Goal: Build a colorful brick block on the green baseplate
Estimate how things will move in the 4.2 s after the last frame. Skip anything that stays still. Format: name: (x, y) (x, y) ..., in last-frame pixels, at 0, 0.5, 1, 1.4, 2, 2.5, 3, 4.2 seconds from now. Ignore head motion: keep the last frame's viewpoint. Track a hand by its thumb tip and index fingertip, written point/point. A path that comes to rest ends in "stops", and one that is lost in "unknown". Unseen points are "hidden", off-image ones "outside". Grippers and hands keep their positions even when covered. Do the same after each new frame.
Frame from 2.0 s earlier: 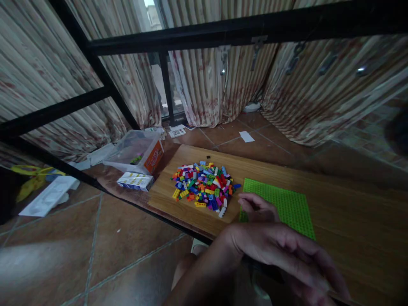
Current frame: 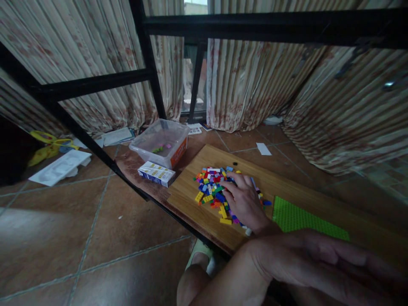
dark green brick: hidden (247, 183) (309, 209) (341, 228) (361, 227) (355, 227) (350, 228) (329, 229)
lime green baseplate: (306, 224) (306, 224) (306, 224) (306, 224) (306, 224) (306, 224) (306, 224) (333, 261)
right hand: (226, 190)/(219, 184) (248, 188)/(245, 184) (301, 214)/(293, 204) (318, 230)/(312, 220) (344, 225)/(337, 216) (339, 227)/(331, 217) (331, 226)/(327, 218) (325, 232)/(317, 225)

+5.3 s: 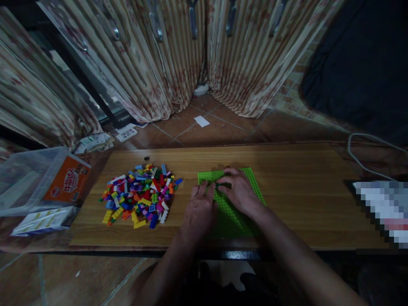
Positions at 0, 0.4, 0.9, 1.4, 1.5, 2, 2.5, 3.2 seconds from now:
left hand: (215, 202)/(215, 185) (213, 199)/(214, 186) (213, 199)/(213, 181) (225, 201)/(221, 185) (224, 201)/(220, 184) (203, 190)/(205, 174) (207, 191)/(208, 176) (206, 198)/(211, 182)
right hand: (220, 186)/(216, 184) (220, 186)/(217, 184) (230, 175)/(227, 174) (224, 181)/(224, 184) (223, 181)/(223, 184) (256, 163)/(252, 164) (248, 173)/(243, 174) (241, 177)/(240, 178)

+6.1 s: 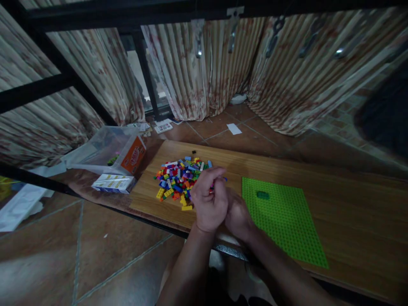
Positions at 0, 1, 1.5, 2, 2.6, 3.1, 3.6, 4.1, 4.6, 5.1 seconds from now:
dark blue brick: hidden (249, 180) (282, 174) (273, 183) (269, 194) (274, 193) (276, 192) (280, 192) (275, 194) (271, 195)
small light blue brick: hidden hidden (212, 189) hidden hidden (261, 193) (258, 190) (264, 190) hidden hidden
left hand: (218, 177)/(225, 172) (200, 201)/(200, 197) (215, 193)/(213, 194) (252, 192)/(251, 205) (259, 188)/(257, 203) (261, 187)/(257, 203) (253, 188)/(257, 196) (260, 188)/(259, 198) (262, 191)/(259, 199) (258, 189)/(254, 198)
right hand: (217, 197)/(215, 194) (252, 178)/(248, 171) (283, 173)/(278, 164) (274, 182)/(266, 177) (258, 197)/(250, 189) (262, 197)/(255, 190) (261, 194)/(258, 190) (263, 193)/(260, 190) (260, 195)/(258, 191) (256, 196)/(254, 193)

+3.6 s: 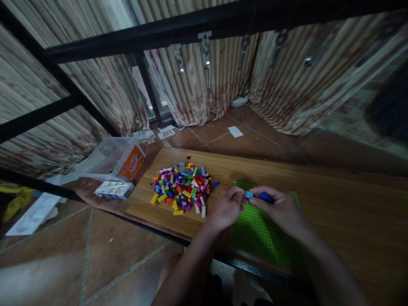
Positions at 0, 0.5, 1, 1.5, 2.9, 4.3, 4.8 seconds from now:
dark blue brick: (266, 197) (269, 197) (266, 199) (261, 200) (226, 209) (223, 208) (225, 205)
small light blue brick: (249, 195) (254, 195) hidden hidden (215, 206) hidden hidden
left hand: (243, 193)/(247, 201) (250, 193)/(250, 203) (252, 196)/(251, 204) (247, 194)/(245, 203) (161, 193)/(161, 192) (188, 213)/(191, 211) (202, 203)/(207, 200)
right hand: (251, 199)/(249, 195) (253, 198)/(251, 195) (250, 200)/(249, 196) (246, 202)/(246, 198) (215, 209)/(216, 204) (214, 205)/(212, 199) (216, 203)/(215, 198)

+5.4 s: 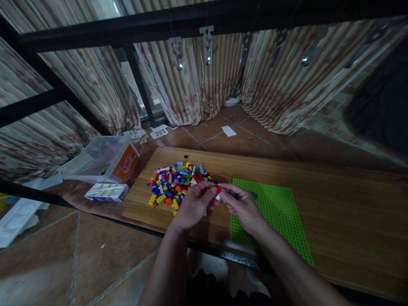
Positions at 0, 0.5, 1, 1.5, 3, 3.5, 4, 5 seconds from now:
small red and white brick piece: (218, 193) (229, 186) (218, 187) (220, 186) hidden hidden hidden hidden
small yellow-orange brick: hidden (223, 189) (213, 188) (216, 191) (224, 196) (207, 192) hidden hidden
left hand: (219, 189)/(220, 190) (234, 193)/(228, 189) (213, 192)/(218, 187) (217, 195)/(219, 192) (228, 197)/(233, 197) (208, 195)/(213, 191) (204, 195)/(210, 192) (202, 190)/(203, 190)
right hand: (221, 193)/(218, 188) (233, 189)/(231, 187) (220, 199)/(215, 197) (222, 188)/(218, 189) (228, 191)/(228, 197) (219, 196)/(218, 193) (217, 200)/(214, 194) (222, 189)/(217, 193)

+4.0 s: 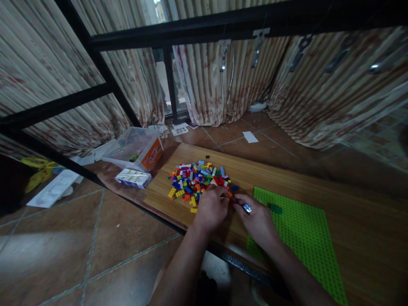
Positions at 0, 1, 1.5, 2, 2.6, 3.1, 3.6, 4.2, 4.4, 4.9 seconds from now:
dark blue brick: (247, 207) (253, 210) hidden hidden hidden (264, 204) (265, 206) hidden hidden hidden
small purple brick: (237, 197) (242, 195) hidden hidden (253, 200) (248, 204) (252, 205) (257, 207) stops
left hand: (224, 197)/(229, 195) (224, 192)/(224, 192) (254, 197)/(249, 193) (254, 196)/(253, 201) (255, 193)/(253, 202) (248, 187)/(250, 210) (249, 191)/(250, 210) (249, 194)/(254, 216) (247, 193)/(248, 213) (251, 196)/(254, 215)
right hand: (236, 204)/(233, 198) (247, 194)/(239, 197) (255, 196)/(254, 196) (254, 197)/(254, 202) (257, 196)/(254, 202) (250, 199)/(249, 197) (249, 200)/(247, 198) (258, 200)/(252, 199) (251, 202)/(248, 198) (257, 202)/(252, 203)

